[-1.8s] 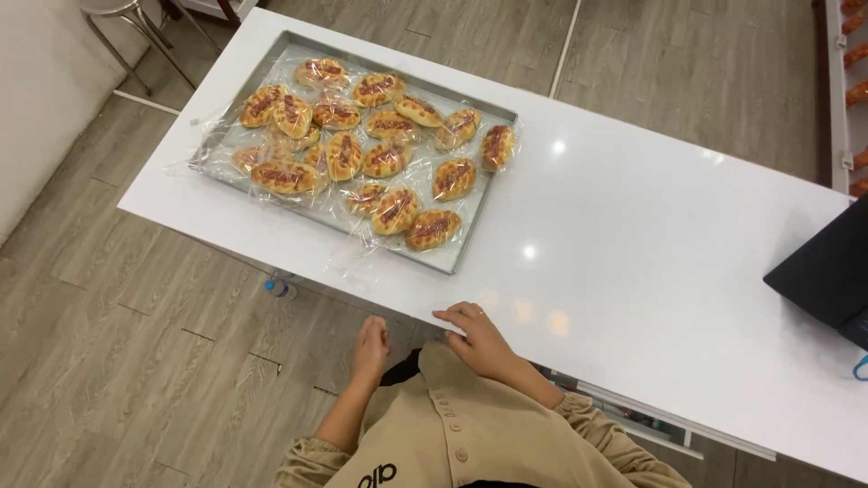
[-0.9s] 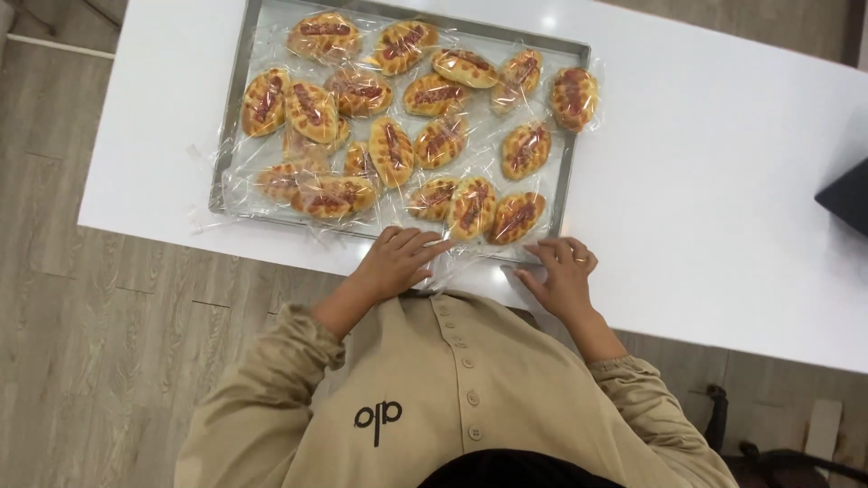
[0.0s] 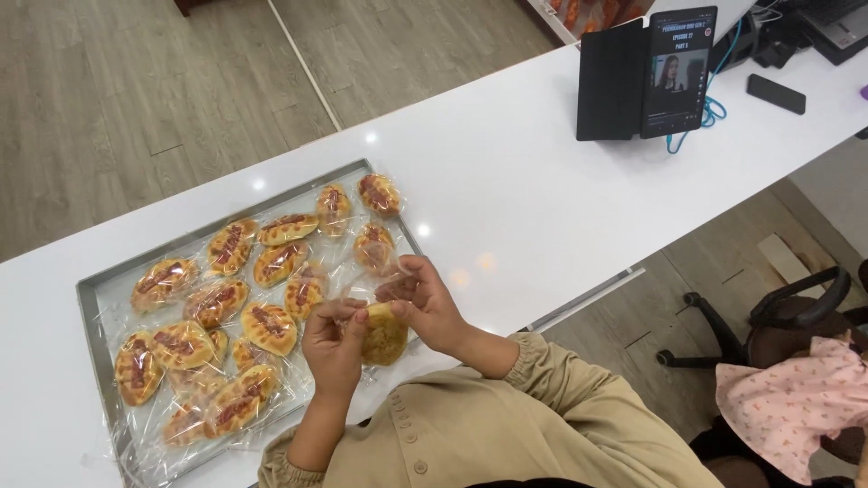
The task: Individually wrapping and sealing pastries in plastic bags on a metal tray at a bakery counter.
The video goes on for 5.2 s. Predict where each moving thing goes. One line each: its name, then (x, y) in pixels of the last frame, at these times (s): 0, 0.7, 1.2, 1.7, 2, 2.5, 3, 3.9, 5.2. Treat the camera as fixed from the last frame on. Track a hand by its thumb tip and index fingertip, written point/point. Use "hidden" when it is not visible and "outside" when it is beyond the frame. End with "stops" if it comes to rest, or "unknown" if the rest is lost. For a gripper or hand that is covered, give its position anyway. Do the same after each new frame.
oval sausage pastry in clear bag: (381, 333) (342, 344) (308, 364) (310, 347) (303, 354) (333, 337) (366, 325) (441, 305) (417, 288)
left hand: (366, 311)/(354, 317) (340, 326)/(320, 323) (258, 351)/(273, 337) (277, 310)/(275, 299) (296, 314)/(277, 286) (325, 319)/(315, 288) (356, 310)/(354, 282) (437, 292)/(442, 297) (402, 282)/(409, 281)
right hand: (391, 305)/(399, 269) (354, 284)/(356, 284) (335, 313)/(342, 311) (330, 284)/(346, 271) (268, 288)/(278, 287) (324, 288)/(322, 279) (350, 278)/(346, 281) (628, 158)/(626, 158) (583, 133)/(587, 132)

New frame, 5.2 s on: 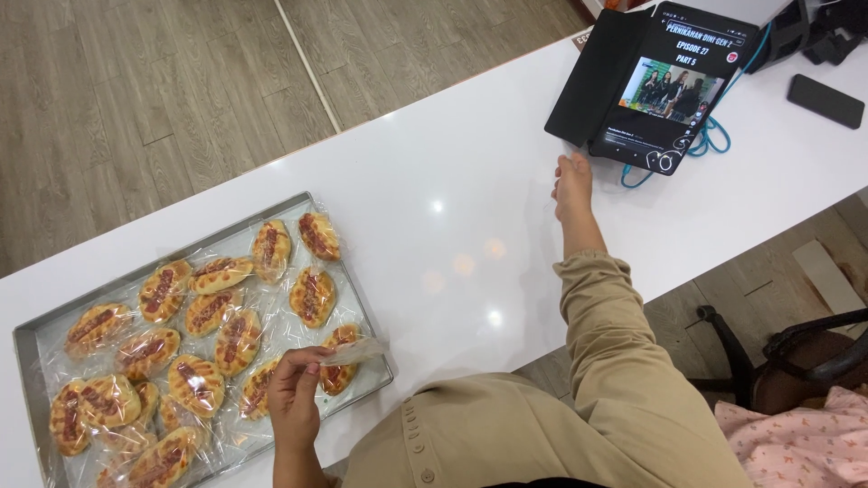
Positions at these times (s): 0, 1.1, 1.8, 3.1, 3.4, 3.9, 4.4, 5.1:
tablet in black folio case: (651, 88) (505, 156) stops
oval sausage pastry in clear bag: (335, 366) (160, 443) (200, 429) (280, 369) (284, 365) (333, 362) (335, 322) hidden
oval sausage pastry in clear bag: (237, 340) (237, 340) (237, 340) (237, 340) (237, 340) (237, 340) (261, 316) (148, 416)
left hand: (315, 364)/(323, 361) (91, 425)/(74, 416) (133, 433)/(141, 415) (245, 398)/(232, 389) (311, 412)/(293, 354) (270, 342)/(288, 321) (295, 316)/(292, 315) (86, 404)/(66, 353)
right hand: (564, 157)/(572, 151) (140, 445)/(129, 417) (158, 418)/(158, 415) (304, 373)/(315, 382) (303, 369)/(308, 364) (339, 334)/(343, 347) (365, 310)/(368, 296) (161, 374)/(171, 388)

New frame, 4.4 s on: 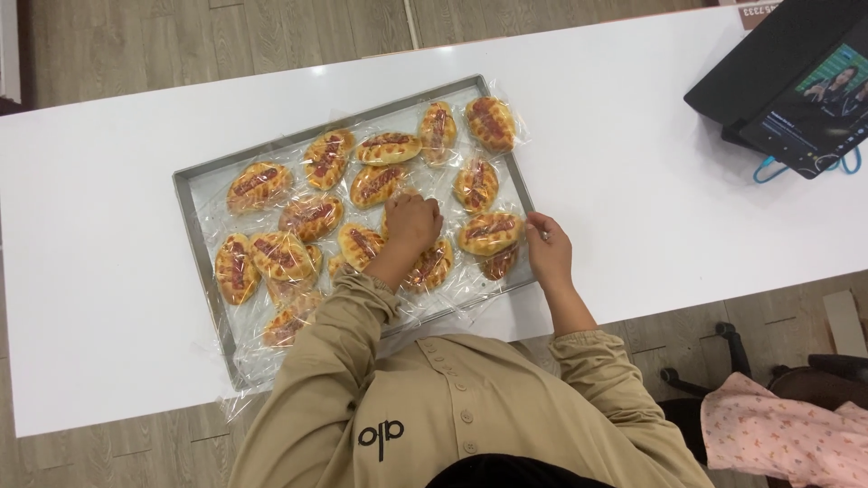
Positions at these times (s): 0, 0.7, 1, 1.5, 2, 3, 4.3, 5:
oval sausage pastry in clear bag: (403, 210) (427, 267) (437, 293) (459, 304) (458, 308) (410, 298) (413, 262) (422, 224)
left hand: (440, 218)/(432, 217) (408, 229)/(389, 175) (405, 241)/(395, 219) (425, 268)/(425, 251) (432, 263)/(429, 258) (425, 240)/(419, 240) (378, 244)/(385, 240) (382, 187)/(388, 183)
right hand: (529, 227)/(529, 215) (459, 221)/(444, 240) (490, 230)/(486, 235) (512, 231)/(488, 233) (432, 266)/(429, 265) (457, 255)/(453, 236) (434, 261)/(433, 265) (466, 177)/(464, 188)

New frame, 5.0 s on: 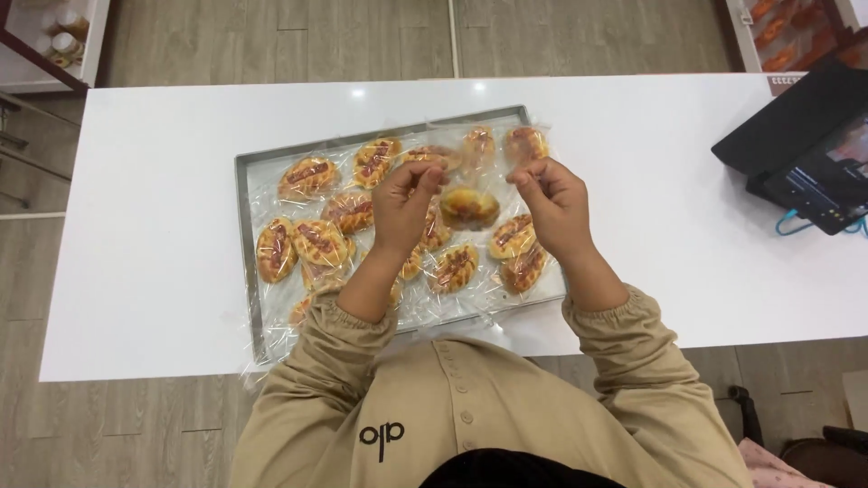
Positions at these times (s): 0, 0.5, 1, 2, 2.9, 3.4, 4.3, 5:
oval sausage pastry in clear bag: (468, 209) (458, 257) (459, 258) (521, 205) stops
oval sausage pastry in clear bag: (430, 157) (430, 157) (430, 157) (432, 157) (482, 258) (476, 268) (499, 269) (516, 264)
left hand: (440, 168)/(445, 167) (436, 273)/(437, 277) (439, 280)/(438, 282) (473, 189)/(480, 157) (479, 208)/(477, 198) (476, 211)/(490, 212) (469, 232)/(478, 235) (469, 235)/(465, 182)
right hand: (517, 168)/(512, 178) (489, 277)/(487, 278) (486, 284)/(487, 289) (575, 255)/(565, 258) (562, 188)/(572, 168) (489, 217)/(486, 207) (655, 171)/(660, 175) (518, 245)/(518, 248)

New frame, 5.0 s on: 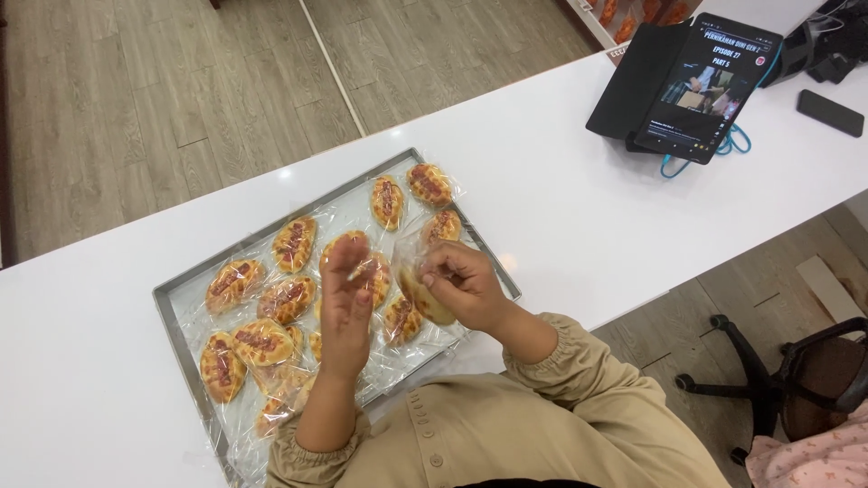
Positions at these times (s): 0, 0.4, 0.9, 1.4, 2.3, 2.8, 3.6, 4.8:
oval sausage pastry in clear bag: (429, 294) (432, 320) (406, 297) (401, 309) (404, 304) (397, 299) (400, 281) (389, 270)
left hand: (362, 290)/(350, 240) (376, 298)/(404, 252) (382, 301)/(378, 300) (365, 307)/(361, 304) (351, 298)/(351, 301) (345, 295)/(347, 294) (382, 306)/(382, 306) (373, 263)/(380, 257)
right hand: (420, 278)/(422, 280) (444, 279)/(440, 284) (442, 295)/(452, 261) (425, 299)/(421, 288) (436, 289)/(424, 282) (436, 278)/(430, 279) (428, 289)/(428, 298) (458, 250)/(454, 255)

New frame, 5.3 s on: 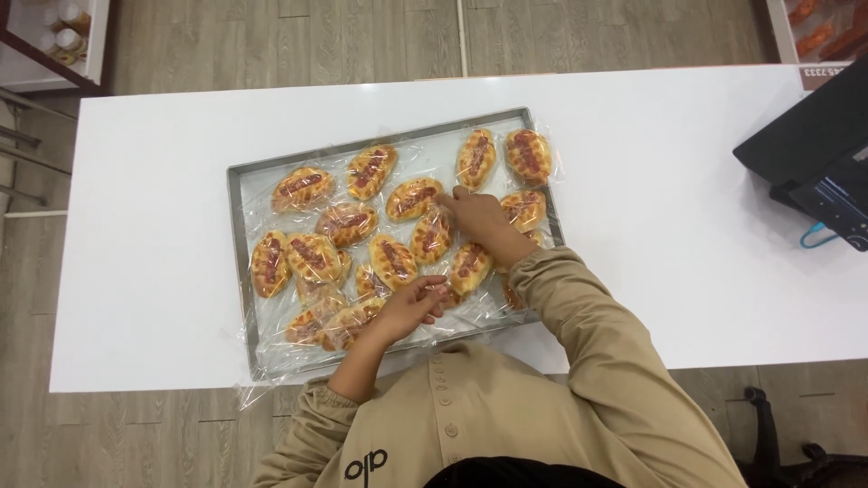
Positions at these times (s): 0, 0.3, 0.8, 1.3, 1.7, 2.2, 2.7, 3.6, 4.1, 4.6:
oval sausage pastry in clear bag: (475, 159) (470, 186) (456, 297) (430, 316) (426, 330) (430, 341) (427, 326) (475, 239) (473, 211) (478, 257)
left hand: (443, 291)/(442, 281) (432, 267)/(419, 239) (435, 290)/(440, 288) (406, 292)/(413, 285) (413, 307)/(417, 303) (440, 328)/(434, 327) (404, 294)/(401, 288) (428, 244)/(429, 239) (444, 232)/(448, 234) (451, 273)/(446, 273)
right hand: (451, 219)/(438, 201) (467, 183)/(474, 182) (471, 328)/(476, 227) (414, 306)/(419, 271) (410, 326)/(412, 330) (443, 350)/(454, 364) (537, 234)/(533, 231) (515, 242)/(513, 239) (506, 232)/(503, 231) (500, 277)/(496, 288)

